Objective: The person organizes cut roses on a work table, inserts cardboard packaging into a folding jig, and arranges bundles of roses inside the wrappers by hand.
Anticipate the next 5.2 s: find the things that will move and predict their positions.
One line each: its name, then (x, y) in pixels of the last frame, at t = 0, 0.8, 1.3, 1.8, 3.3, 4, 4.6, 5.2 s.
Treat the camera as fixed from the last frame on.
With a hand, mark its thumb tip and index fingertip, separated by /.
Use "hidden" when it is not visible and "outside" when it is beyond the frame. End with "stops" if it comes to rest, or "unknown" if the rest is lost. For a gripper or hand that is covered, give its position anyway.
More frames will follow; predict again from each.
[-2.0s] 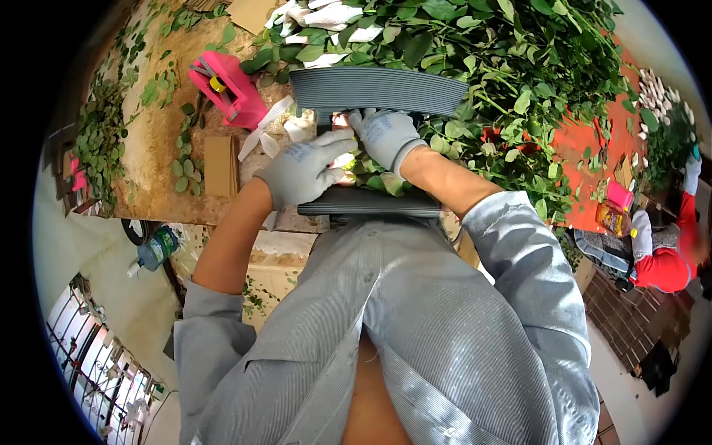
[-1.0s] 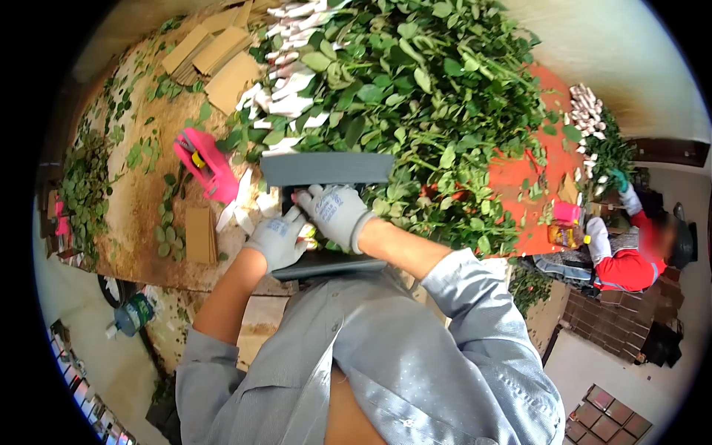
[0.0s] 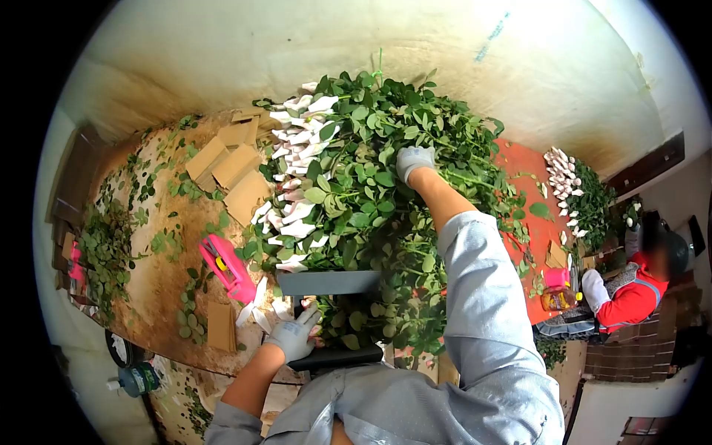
pink rose with leafy stem: (406, 162) (506, 136) (382, 304) (349, 312) (334, 303) (342, 306) stops
left hand: (313, 342)/(317, 315) (314, 341)/(318, 312) (313, 341)/(314, 320) (312, 340)/(315, 316) (263, 315)/(256, 313) (312, 322)/(311, 305) (312, 324)/(315, 312) (309, 326)/(312, 315)
right hand: (403, 160)/(404, 157) (496, 137)/(484, 121) (434, 305)/(425, 296) (351, 320)/(345, 308) (332, 305)/(327, 299) (329, 312)/(329, 310) (331, 312)/(332, 309) (319, 310)/(321, 303)

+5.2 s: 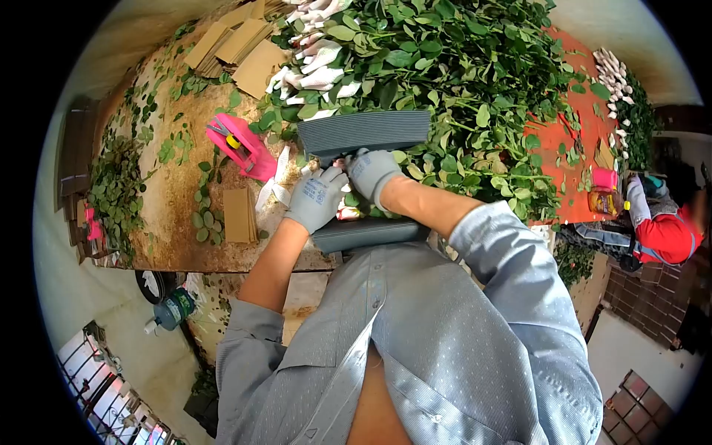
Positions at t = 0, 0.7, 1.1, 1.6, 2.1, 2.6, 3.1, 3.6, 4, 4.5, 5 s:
pink rose with leafy stem: (380, 169) (443, 152) (382, 163) (374, 159) (367, 161) (363, 156) (367, 161) (370, 165) (376, 165) (404, 169) hidden
left hand: (340, 194)/(343, 180) (338, 181)/(339, 162) (341, 174)/(335, 169) (328, 182)/(323, 169) (338, 174)/(331, 159) (337, 175)/(331, 161) (345, 169)/(338, 163) (343, 175)/(338, 168) (342, 174)/(336, 166) (351, 193)/(361, 169) (345, 201)/(359, 171)
right hand: (351, 174)/(353, 166) (389, 146)/(391, 128) (368, 171)/(364, 161) (365, 167)/(361, 156) (362, 170)/(357, 160) (353, 173)/(340, 155) (353, 173)/(347, 162) (352, 176)/(348, 168) (355, 174)/(352, 165) (384, 171)/(377, 158) (435, 171)/(435, 154)

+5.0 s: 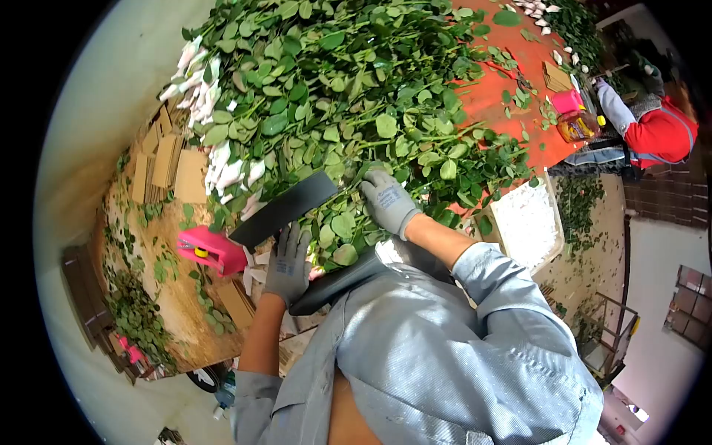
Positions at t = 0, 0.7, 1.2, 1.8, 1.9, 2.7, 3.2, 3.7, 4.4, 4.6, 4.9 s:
dark grey corrugated sheet: hidden hidden hidden hidden hidden hidden hidden (327, 308) (327, 308) (328, 306) (370, 393)
left hand: (307, 263)/(305, 233) (271, 290)/(270, 275) (278, 333)/(274, 321) (279, 336)/(271, 327) (282, 338)/(275, 328) (360, 337)/(360, 325) (418, 353)/(410, 351) (426, 357)/(423, 354) (436, 361)/(434, 356) (432, 360)/(429, 355) (400, 374)/(394, 372)
right hand: (371, 199)/(363, 184) (335, 250)/(332, 242) (332, 286)/(325, 279) (326, 286)/(318, 278) (327, 286)/(317, 276) (417, 307)/(416, 302) (427, 314)/(419, 310) (390, 305)/(380, 291) (373, 247)/(373, 233) (378, 255)/(374, 242) (389, 340)/(382, 329)

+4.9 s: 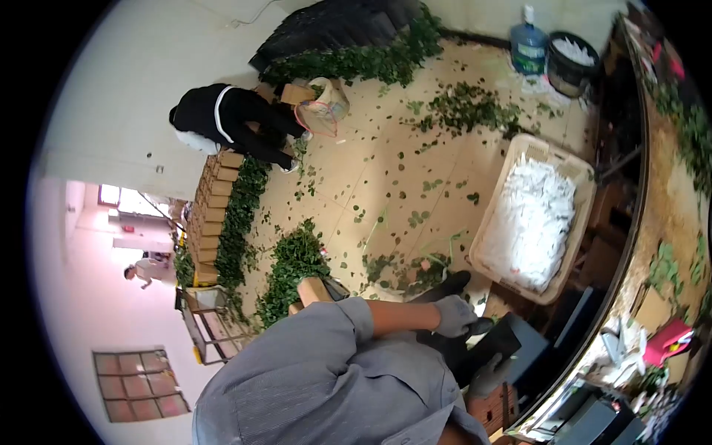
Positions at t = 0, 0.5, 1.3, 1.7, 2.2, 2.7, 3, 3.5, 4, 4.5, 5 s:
dark grey corrugated sheet: (514, 345) (479, 328) (512, 405) (606, 322) hidden hidden hidden (620, 441) outside outside outside
left hand: (464, 331)/(469, 320) (467, 343)/(501, 316) (486, 358)/(514, 342) (572, 339)/(588, 313) outside/(624, 422) unknown
right hand: (497, 356)/(507, 355) (546, 339)/(543, 324) (549, 409)/(557, 394) outside unknown

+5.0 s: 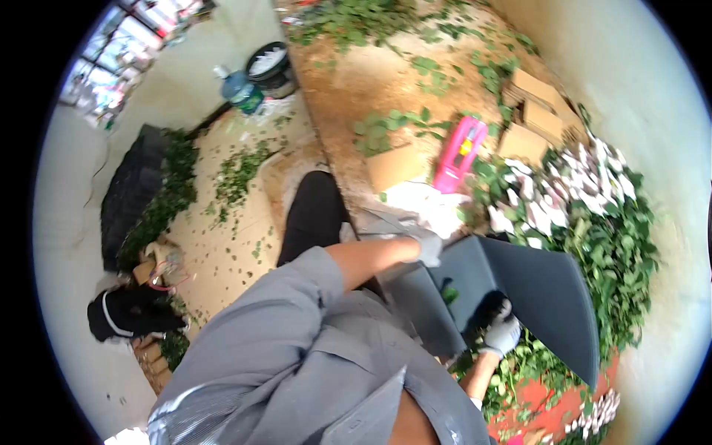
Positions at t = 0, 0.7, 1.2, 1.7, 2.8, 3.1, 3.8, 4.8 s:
dark grey corrugated sheet: (517, 295) (473, 296) (457, 314) (512, 271) (518, 265) (509, 254) (517, 256) (505, 270)
left hand: (434, 264)/(427, 256) (438, 266)/(431, 255) (460, 273)/(469, 267) (501, 297)/(498, 272) (469, 295)/(466, 292) (465, 304)/(463, 301) (482, 279)/(484, 273) (424, 307)/(425, 285)
right hand: (506, 301)/(512, 307) (447, 290)/(463, 273) (454, 294)/(467, 283) (455, 284)/(473, 270) (465, 277)/(474, 270) (468, 276)/(477, 263) (468, 276)/(474, 262) (451, 287)/(470, 271)

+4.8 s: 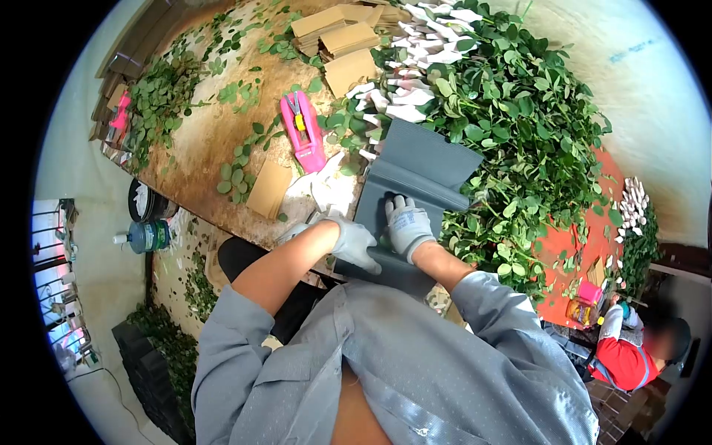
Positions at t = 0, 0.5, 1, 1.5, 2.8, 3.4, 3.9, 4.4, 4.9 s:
curved dark grey corrugated wrapper: (386, 273) (384, 268) (384, 268) (384, 268) (384, 268) (384, 268) (384, 268) (395, 259) (391, 255)
small brown cardboard piece: (269, 189) (269, 189) (269, 189) (272, 179) (332, 186) (381, 219) (384, 211) (382, 204) (384, 191)
left hand: (373, 273)/(365, 253) (410, 196)/(407, 184) (430, 194)/(416, 187) (278, 188)/(259, 168) (336, 189)/(338, 177) (373, 223)/(374, 217) (377, 236)/(374, 219) (368, 259)/(376, 235) (381, 259)/(378, 254)
right hand: (388, 234)/(392, 207) (389, 223)/(385, 204) (384, 230)/(389, 196) (388, 231)/(386, 198) (392, 228)/(387, 198) (388, 213)/(382, 210) (390, 202)/(401, 208) (391, 210)/(399, 193) (399, 201)/(397, 186)

